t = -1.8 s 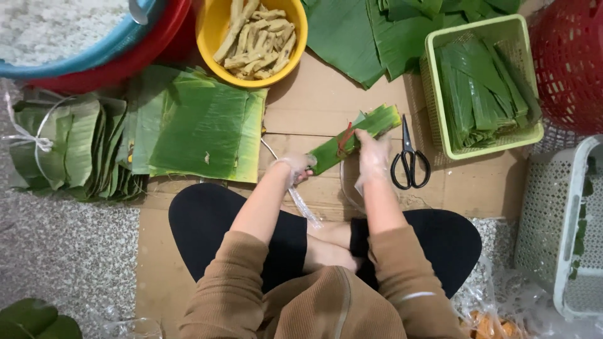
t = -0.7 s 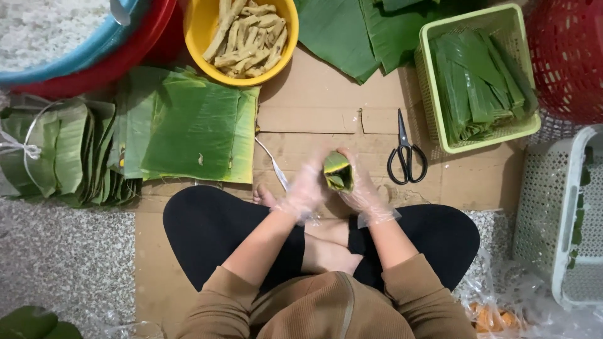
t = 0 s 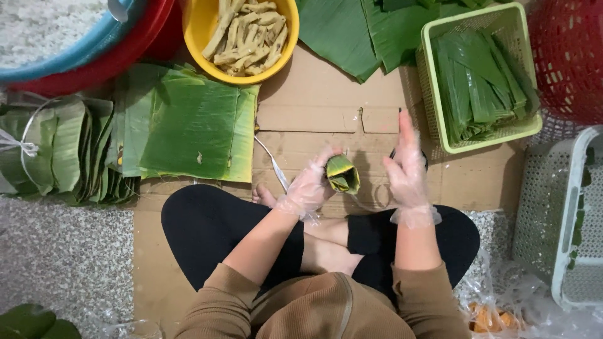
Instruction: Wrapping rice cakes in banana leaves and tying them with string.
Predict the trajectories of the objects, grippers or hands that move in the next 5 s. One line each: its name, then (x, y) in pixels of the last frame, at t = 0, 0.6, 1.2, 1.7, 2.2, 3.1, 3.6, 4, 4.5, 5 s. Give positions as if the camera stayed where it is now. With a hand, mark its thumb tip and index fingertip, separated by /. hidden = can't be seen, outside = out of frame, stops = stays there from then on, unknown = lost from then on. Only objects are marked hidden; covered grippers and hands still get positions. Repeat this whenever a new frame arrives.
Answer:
banana leaf rice cake roll: (341, 174) (344, 179) (343, 176) (346, 151) (342, 149) (344, 150) (337, 154) (335, 159) (337, 171) (337, 168)
black scissors: (405, 153) (405, 153) (409, 151) (388, 164) (382, 157) (376, 155) (385, 135) (391, 131) stops
left hand: (341, 189)/(341, 151) (330, 189)/(347, 153) (337, 182)/(350, 160) (346, 158)/(354, 137) (348, 156)/(352, 141) (349, 157)/(354, 142) (348, 160)/(350, 146) (341, 175)/(335, 141) (337, 186)/(337, 153) (336, 169)/(340, 155)
right hand: (377, 168)/(390, 136) (382, 166)/(359, 153) (405, 172)/(417, 162) (379, 209)/(404, 154) (376, 192)/(396, 157) (368, 175)/(389, 142) (386, 151)/(400, 140) (352, 168)/(359, 135) (342, 188)/(345, 157) (338, 168)/(339, 156)

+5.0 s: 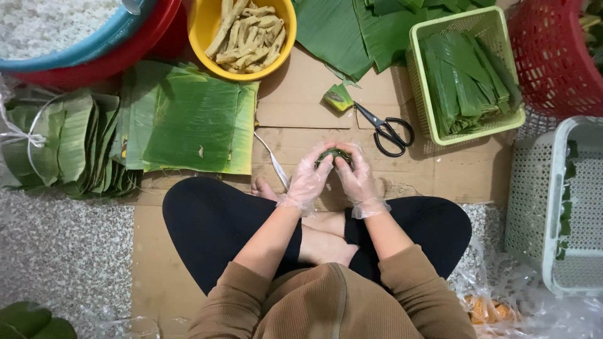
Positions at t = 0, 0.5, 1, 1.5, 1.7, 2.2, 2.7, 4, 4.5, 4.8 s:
banana leaf rice cake roll: (334, 157) (341, 153) (334, 151) (332, 150) (332, 150) (335, 150) (340, 145) (334, 148) stops
left hand: (332, 158)/(336, 145) (330, 155)/(336, 146) (315, 166)/(307, 157) (328, 151)/(324, 142) (327, 149)/(326, 139) (330, 154)/(324, 139) (332, 165)/(328, 140) (336, 147)/(333, 136) (332, 152)/(334, 136) (335, 155)/(326, 143)
right hand: (334, 158)/(335, 145) (336, 150)/(336, 145) (339, 143)/(340, 140) (334, 149)/(334, 142) (332, 151)/(331, 141) (334, 151)/(331, 141) (335, 148)/(333, 142) (346, 148)/(345, 147) (335, 151)/(333, 135) (335, 152)/(328, 142)

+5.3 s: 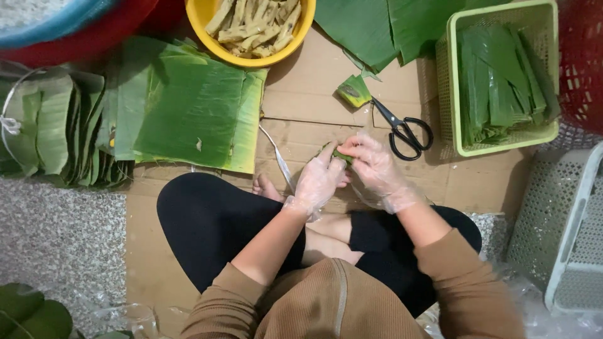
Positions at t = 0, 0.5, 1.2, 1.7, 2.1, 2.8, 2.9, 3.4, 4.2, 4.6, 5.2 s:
banana leaf rice cake roll: (341, 156) (345, 153) (350, 157) (345, 156) (341, 161) (348, 164) (347, 161) (349, 150) (344, 171) stops
narrow banana leaf strip: hidden hidden (498, 68) (361, 173) (348, 171) (349, 161) (347, 158) (349, 148) hidden hidden hidden
left hand: (338, 160)/(337, 143) (343, 159)/(337, 141) (348, 161)/(351, 145) (351, 164)/(356, 142) (340, 163)/(344, 144) (345, 176)/(342, 131) (343, 176)/(346, 135) (351, 166)/(349, 137) (362, 177)/(357, 141) stops
right hand: (352, 161)/(339, 152) (363, 169)/(340, 150) (515, 88)/(517, 88) (371, 167)/(357, 146) (360, 174)/(342, 156) (365, 162)/(350, 138) (360, 162)/(349, 129) (489, 94)/(498, 96) (377, 171)/(363, 149) (358, 162)/(365, 151) (351, 161)/(362, 145)

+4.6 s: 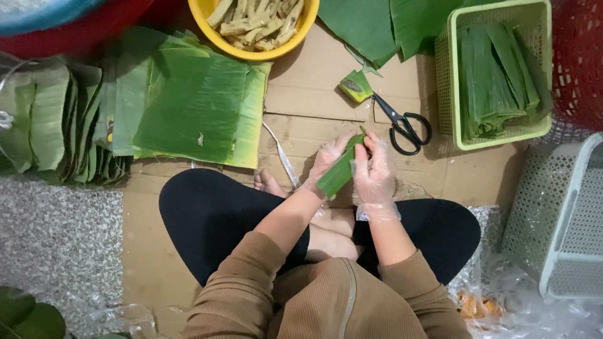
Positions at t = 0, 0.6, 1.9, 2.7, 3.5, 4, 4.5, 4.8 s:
banana leaf rice cake roll: (347, 158) (346, 161) (356, 145) (373, 151) (379, 156) (378, 144) (377, 156) (382, 150)
narrow banana leaf strip: (341, 168) (338, 167) (357, 143) (374, 150) (381, 156) (380, 142) (388, 157) (386, 150)
white plastic string: hidden hidden hidden (424, 126) (362, 159) (382, 168) (375, 137) (375, 149)
left hand: (359, 164)/(358, 132) (358, 163)/(357, 132) (376, 152)/(347, 114) (378, 158)/(374, 130) (380, 141)/(384, 138) (382, 166)/(381, 127) (382, 158)/(375, 143) (380, 150)/(377, 135)
right hand: (357, 148)/(364, 137) (350, 148)/(362, 131) (367, 136)/(358, 133) (411, 152)/(414, 149) (381, 141)/(377, 138) (389, 172)/(389, 169) (382, 146)/(384, 149) (378, 136)/(384, 132)

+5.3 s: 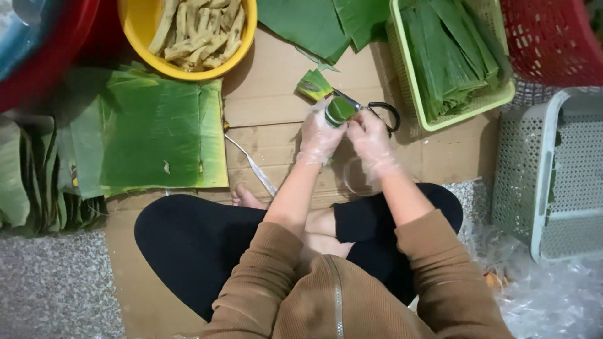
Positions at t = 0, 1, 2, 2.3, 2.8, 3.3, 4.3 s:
banana leaf rice cake roll: (339, 112) (321, 132) (316, 161) (314, 159) (314, 159) (321, 159) (320, 158)
white plastic string: (337, 121) (318, 122) (312, 124) (310, 124) (311, 135) (322, 147) (315, 130)
left hand: (351, 121)/(339, 109) (318, 117)/(310, 114) (309, 125)/(311, 123) (302, 131)/(306, 129) (308, 115)/(306, 110) (316, 131)/(319, 114) (317, 124)/(305, 129)
right hand: (347, 123)/(347, 122) (319, 127)/(317, 131) (307, 126)/(307, 120) (306, 125)/(308, 124) (311, 125)/(318, 128) (320, 114)/(319, 113) (321, 131)/(316, 124)

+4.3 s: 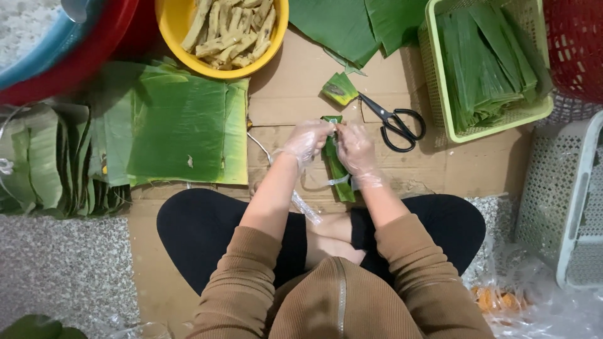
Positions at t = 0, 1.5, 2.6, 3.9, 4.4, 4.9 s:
white plastic string: (334, 132) (332, 133) (328, 130) (339, 142) (338, 139) (342, 141)
left hand: (336, 126)/(324, 131) (326, 137)/(323, 143) (322, 131)/(319, 141) (335, 138)/(336, 131) (342, 137)/(341, 131) (335, 135)/(342, 129)
right hand: (339, 133)/(335, 126) (339, 116)/(344, 129) (328, 135)/(331, 122) (337, 136)/(344, 133) stops

